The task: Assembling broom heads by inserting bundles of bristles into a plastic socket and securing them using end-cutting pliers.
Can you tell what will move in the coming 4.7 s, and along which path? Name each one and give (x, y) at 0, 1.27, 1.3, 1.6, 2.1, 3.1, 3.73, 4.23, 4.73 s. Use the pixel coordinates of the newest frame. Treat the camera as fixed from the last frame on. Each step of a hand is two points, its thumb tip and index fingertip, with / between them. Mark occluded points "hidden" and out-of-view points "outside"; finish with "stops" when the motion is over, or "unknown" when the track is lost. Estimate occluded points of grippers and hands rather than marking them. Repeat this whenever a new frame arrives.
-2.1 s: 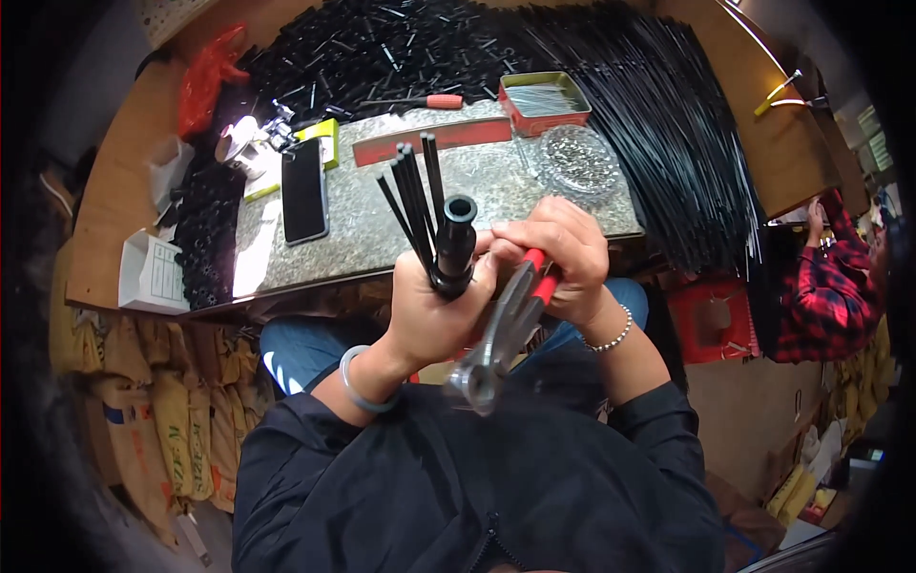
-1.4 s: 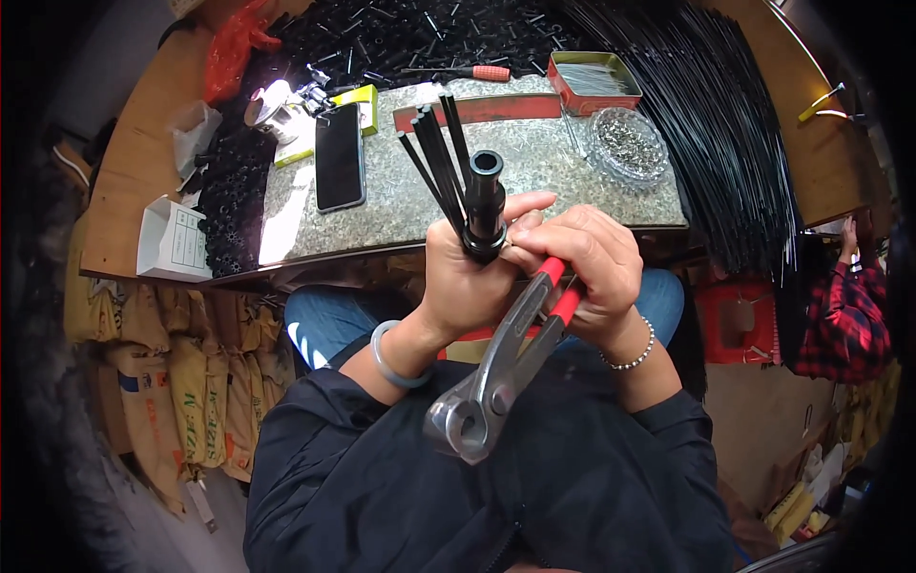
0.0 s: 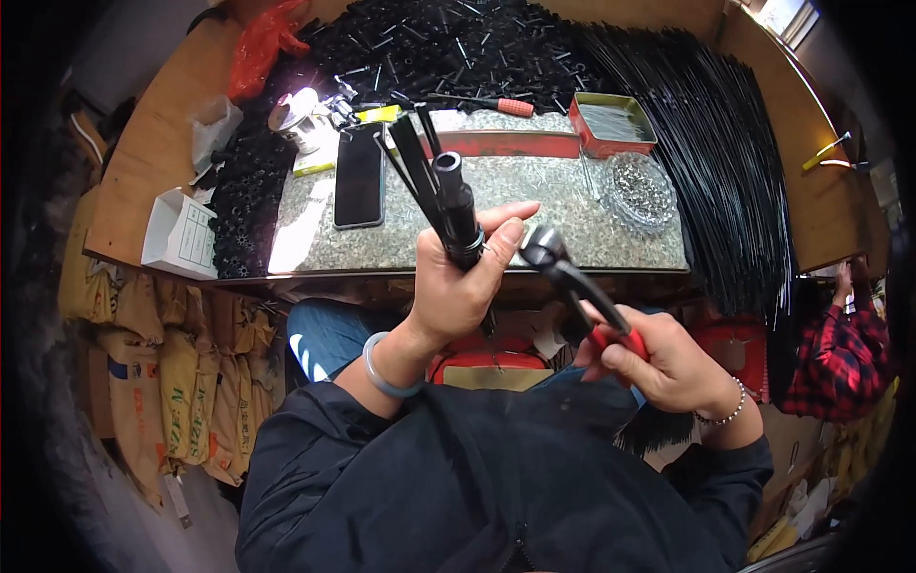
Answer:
red-handled end-cutting pliers: (584, 297) (585, 312) (584, 312) (577, 242) (552, 235) stops
black rod bundle with plastic socket: (458, 236) (475, 250) (475, 251) (409, 222) (268, 342) (591, 330) (607, 359) (637, 288) (576, 298)
left hand: (512, 228)/(527, 206) (535, 241)/(547, 232) (535, 240)/(546, 232) (465, 192)/(492, 157) (316, 308)/(356, 275) (575, 298)/(592, 269) (437, 262)/(440, 236) (268, 191)/(258, 188) (476, 153)/(498, 107)
right hand: (604, 353)/(577, 304) (598, 349)/(614, 347) (598, 348)/(616, 347) (598, 274)/(609, 242) (496, 441)/(488, 383) (644, 333)/(598, 236) (709, 368)/(700, 351) (604, 314)/(631, 291) (574, 287)/(577, 276)

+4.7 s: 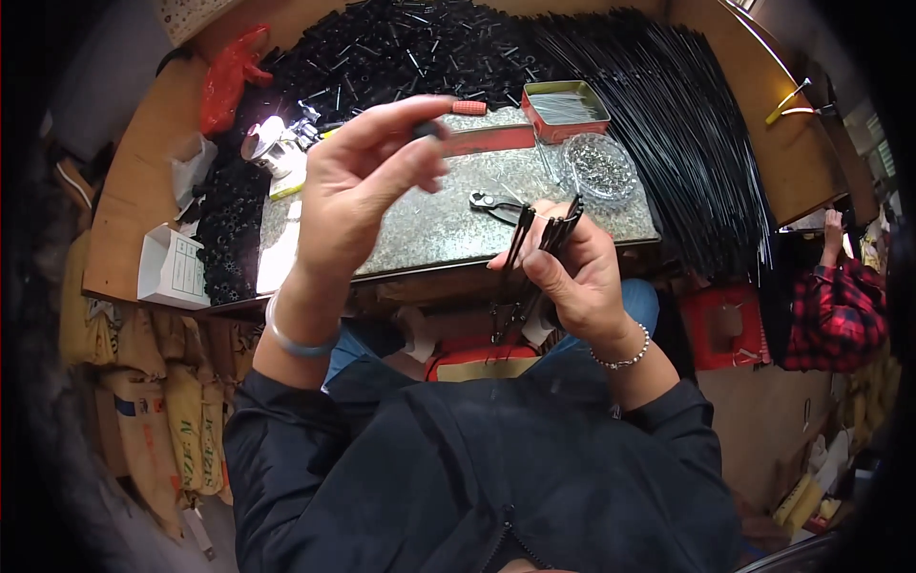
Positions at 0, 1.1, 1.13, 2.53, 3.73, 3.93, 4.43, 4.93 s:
black rod bundle with plastic socket: (532, 272) (524, 270) (525, 270) (544, 274) (500, 228) (485, 226) (456, 253) (396, 250)
round black plastic cap: (426, 132) (539, 184) (541, 185) (535, 195) (496, 198) (483, 203) (453, 234) (387, 239)
left hand: (418, 152)/(436, 109) (513, 183)/(541, 146) (513, 188)/(539, 148) (532, 234)/(531, 148) (520, 224)/(524, 116) (507, 216)/(505, 112) (507, 211)/(528, 212) (437, 204)/(455, 184)
right hand: (526, 261)/(532, 252) (516, 256)/(519, 250) (517, 256)/(519, 250) (520, 250)/(535, 255) (485, 252)/(491, 244) (477, 252)/(488, 238) (501, 289)/(504, 238) (537, 241)/(548, 228)

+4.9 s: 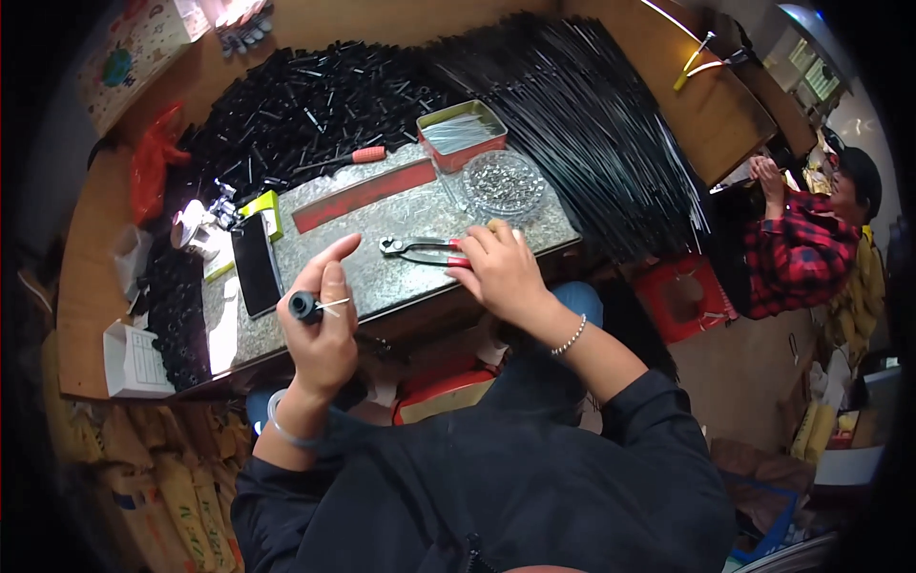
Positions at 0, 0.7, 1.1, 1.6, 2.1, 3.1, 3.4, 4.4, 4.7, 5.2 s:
red-handled end-cutting pliers: (441, 252) (456, 269) (456, 268) (462, 278) (476, 355) (455, 319) (462, 314) (483, 170) (464, 276) (533, 265)
black rod bundle with plastic socket: (312, 314) (338, 273) (352, 271) (357, 276) (371, 307) (371, 306) (381, 302) (367, 321) (399, 313) (403, 330)
round black plastic cap: (302, 305) (331, 258) (347, 256) (352, 259) (367, 293) (367, 292) (377, 289) (330, 302) (390, 308) (399, 319)
left hand: (339, 264)/(355, 238) (352, 232)/(370, 216) (365, 230)/(384, 218) (374, 235)/(396, 222) (395, 266)/(414, 244) (395, 266)/(411, 239) (407, 263)/(426, 239) (371, 267)/(385, 245) (425, 284)/(438, 266) (435, 289)/(444, 271)
right hand: (458, 271)/(466, 256) (507, 300)/(485, 271) (510, 293)/(496, 268) (516, 323)/(525, 306) (531, 419)/(493, 381) (498, 358)/(458, 303) (477, 352)/(497, 355) (522, 187)/(524, 183) (461, 243)/(469, 232) (446, 281)/(445, 263)

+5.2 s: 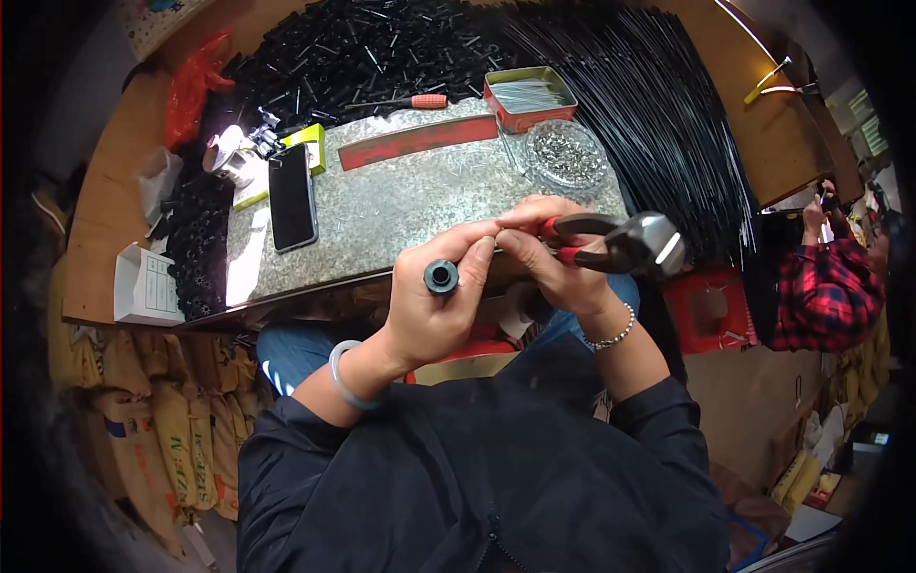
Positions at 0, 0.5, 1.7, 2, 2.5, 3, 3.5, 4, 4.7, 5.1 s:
red-handled end-cutting pliers: (594, 242) (572, 311) (528, 333) (524, 250) (523, 262) (501, 258) (517, 245) (516, 205) (528, 207) (528, 207)
black rod bundle with plastic socket: (444, 289) (450, 287) (438, 276) (396, 249) (422, 244) (409, 226) (410, 216) (446, 287) (224, 402) (351, 429)
round black plastic cap: (441, 276) (449, 275) (436, 262) (390, 233) (418, 225) (405, 205) (407, 196) (452, 233) (208, 379) hidden
left hand: (485, 250)/(497, 233) (492, 243)/(506, 229) (496, 256)/(496, 210) (435, 204)/(456, 180) (459, 201)/(480, 180) (449, 181)/(472, 167) (448, 174)/(464, 158) (477, 307)/(461, 262) (242, 406)/(204, 391) (380, 476)/(349, 461)
right hand: (499, 243)/(501, 224) (507, 237)/(519, 228) (455, 282)/(467, 252) (544, 302)/(506, 260) (571, 314)/(551, 281) (541, 302)/(523, 288) (558, 284)/(577, 274) (543, 243)/(547, 210) (509, 254)/(506, 225) (502, 258)/(496, 232)

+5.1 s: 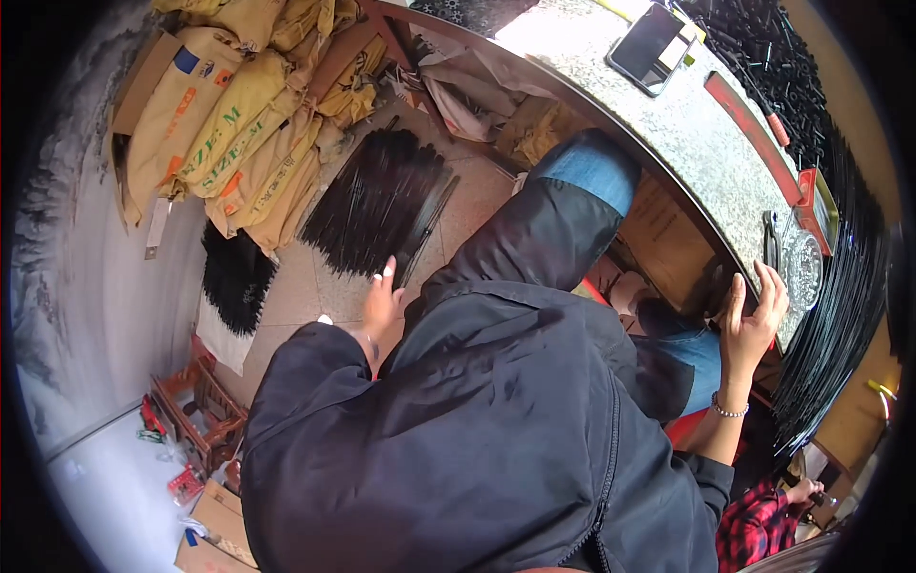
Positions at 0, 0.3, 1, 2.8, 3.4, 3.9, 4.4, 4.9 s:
bundle of long black rods: hidden hidden hidden (892, 288) (872, 220) (850, 189) (867, 243) (793, 223)
single long black rod: hidden hidden hidden hidden hidden hidden (844, 266) (709, 496)
left hand: (402, 297)/(391, 261) (432, 203)/(418, 184) (673, 264)/(682, 263) unknown
right hand: (744, 280)/(761, 263) (759, 307)/(779, 298) (842, 323)/(845, 336) (886, 337)/(881, 306) (866, 323)/(859, 290) unknown

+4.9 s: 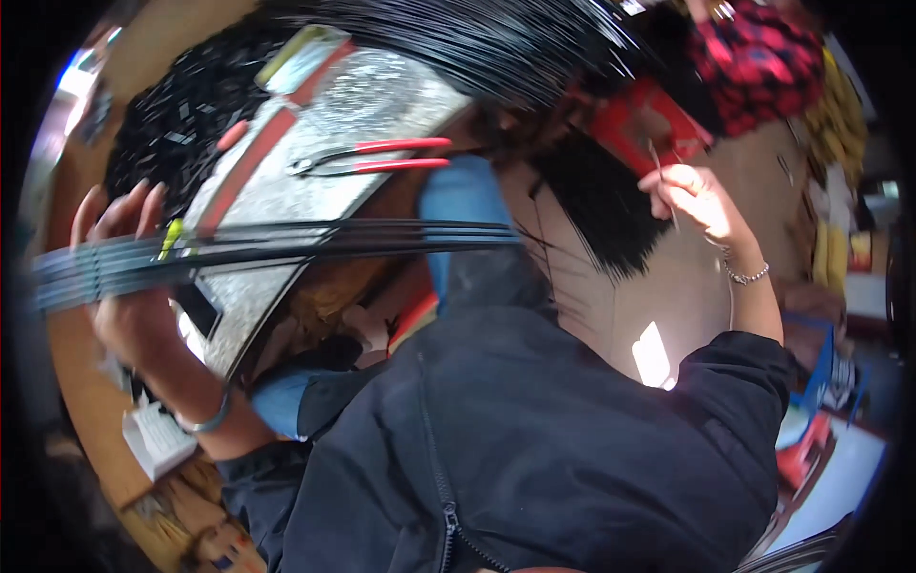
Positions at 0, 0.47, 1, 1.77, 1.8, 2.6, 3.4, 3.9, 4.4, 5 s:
bundle of long black rods: (243, 246) (267, 271) (244, 293) (249, 299) (247, 298) (168, 275) (189, 261) (175, 167) (174, 176) (257, 202)
single long black rod: (673, 201) (601, 278) (557, 247) hidden hidden hidden hidden hidden hidden hidden
single long black rod: hidden hidden hidden hidden hidden hidden outside (213, 112) (174, 153) (264, 185)
left hand: (122, 228)/(109, 189) (100, 233)/(109, 174) (81, 244)/(89, 193) (91, 253)/(99, 199) (99, 250)/(107, 196) (124, 249)/(130, 205) (139, 227)/(141, 185) (174, 142)/(163, 98) (175, 160)/(181, 121) (223, 189)/(207, 156)
right hand: (662, 193)/(647, 196) (615, 310)/(615, 308) (580, 290)/(580, 291) (569, 313)/(569, 314) (567, 312)/(567, 313) outside outside (303, 111)/(300, 124) (312, 220)/(310, 237) (375, 247)/(374, 242)

